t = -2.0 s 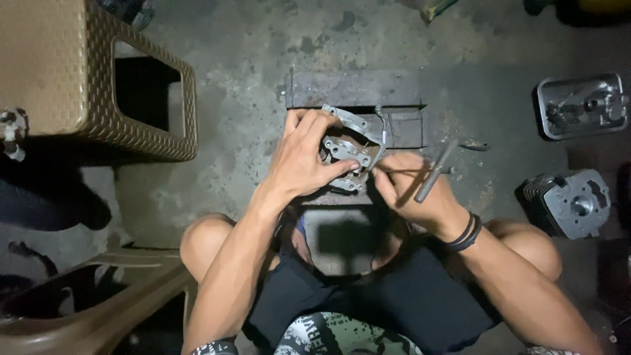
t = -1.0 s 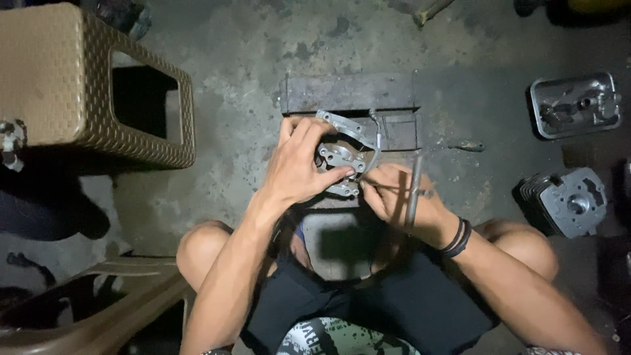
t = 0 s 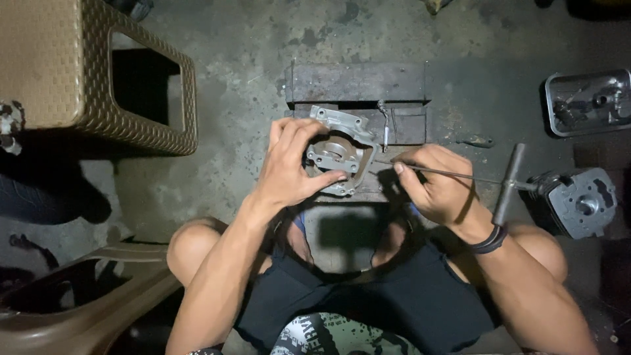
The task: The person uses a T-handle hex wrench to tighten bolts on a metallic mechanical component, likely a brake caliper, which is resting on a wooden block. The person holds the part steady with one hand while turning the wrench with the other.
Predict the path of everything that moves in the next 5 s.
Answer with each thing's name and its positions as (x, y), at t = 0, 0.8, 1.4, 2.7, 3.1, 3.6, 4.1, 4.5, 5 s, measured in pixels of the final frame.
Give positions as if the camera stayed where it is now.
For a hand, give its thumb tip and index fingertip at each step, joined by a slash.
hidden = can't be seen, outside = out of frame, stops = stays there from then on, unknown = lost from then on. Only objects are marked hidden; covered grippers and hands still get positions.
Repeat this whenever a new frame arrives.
T-handle wrench: (468, 177) (409, 183) (419, 193) (414, 184) (410, 186) (410, 175) (411, 174) (412, 176) (415, 171)
right hand: (396, 163)/(395, 163) (366, 176)/(375, 178) (369, 182)/(371, 177) (369, 172)/(372, 171) (367, 172)/(370, 173) stops

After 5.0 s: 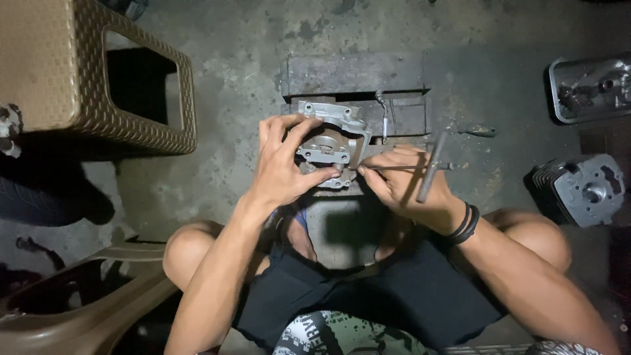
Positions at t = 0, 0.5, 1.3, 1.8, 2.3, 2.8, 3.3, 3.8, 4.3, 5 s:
T-handle wrench: (413, 168) (403, 166) (401, 132) (396, 143) (403, 166) (401, 183) (404, 183) (402, 183) (407, 184) (410, 168)
right hand: (364, 170)/(364, 168) (363, 170)/(371, 173) (368, 155)/(386, 170) (364, 164)/(384, 174) (362, 166)/(378, 168) (356, 170)/(377, 171) (361, 168)/(375, 172) (362, 170)/(378, 174) (363, 171)/(379, 180) (359, 168)/(378, 171)

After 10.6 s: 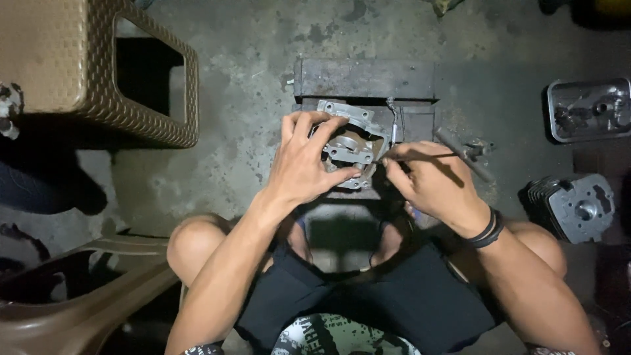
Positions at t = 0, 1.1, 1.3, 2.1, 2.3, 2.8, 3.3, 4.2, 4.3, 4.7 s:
T-handle wrench: (442, 156) (418, 146) (420, 144) (422, 149) (424, 157) (419, 153) (419, 154) (410, 155) (420, 146) (429, 136)
right hand: (388, 162)/(392, 162) (375, 164)/(387, 171) (376, 165)/(395, 172) (377, 167)/(382, 169) (378, 168)/(383, 171) (378, 166)/(386, 169) (374, 165)/(383, 173) (371, 168)/(381, 175) (377, 163)/(391, 169) (398, 156)/(402, 164)

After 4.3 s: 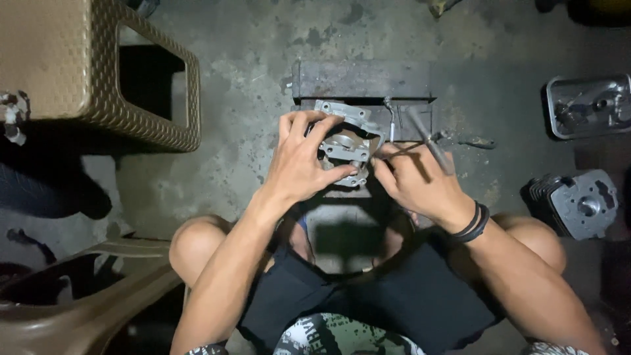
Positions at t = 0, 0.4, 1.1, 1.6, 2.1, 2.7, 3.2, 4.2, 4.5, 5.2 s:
aluminium cylinder head with rocker bracket: (345, 146) (345, 145) (340, 147) (341, 149) (339, 148) (334, 137) (341, 129) (345, 133) stops
T-handle wrench: (416, 145) (425, 136) (478, 125) (416, 96) (403, 101) (397, 97) stops
small slim metal tool: hidden hidden (407, 185) (407, 185) (407, 185) (391, 171) (443, 131) (385, 144) (385, 138) hidden
left hand: (356, 171)/(343, 118) (355, 171)/(341, 117) (347, 165)/(333, 120) (344, 148)/(328, 123) (340, 143)/(324, 119) (334, 166)/(313, 100) (334, 167)/(333, 106) (339, 172)/(334, 111) stops
right hand: (375, 163)/(390, 169) (396, 156)/(401, 164) (469, 140)/(461, 135) (426, 132)/(431, 132) (420, 141)/(429, 123) (408, 180)/(411, 161) (432, 147)/(432, 131) (387, 150)/(385, 142) (388, 147)/(390, 137) (388, 140)/(390, 142)

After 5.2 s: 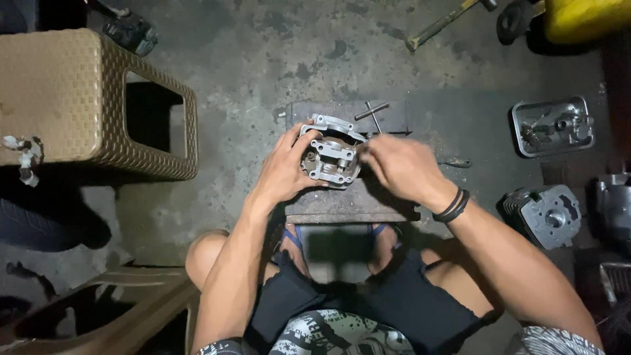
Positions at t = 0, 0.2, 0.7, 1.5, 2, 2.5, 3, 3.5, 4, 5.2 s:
right hand: (367, 156)/(370, 158) (362, 164)/(369, 168) (361, 161)/(367, 166) (362, 165)/(367, 165) (363, 172)/(366, 164) (361, 168)/(370, 161) (363, 172)/(368, 160) (360, 166)/(366, 157) (361, 169)/(367, 163) (364, 164)/(366, 161)

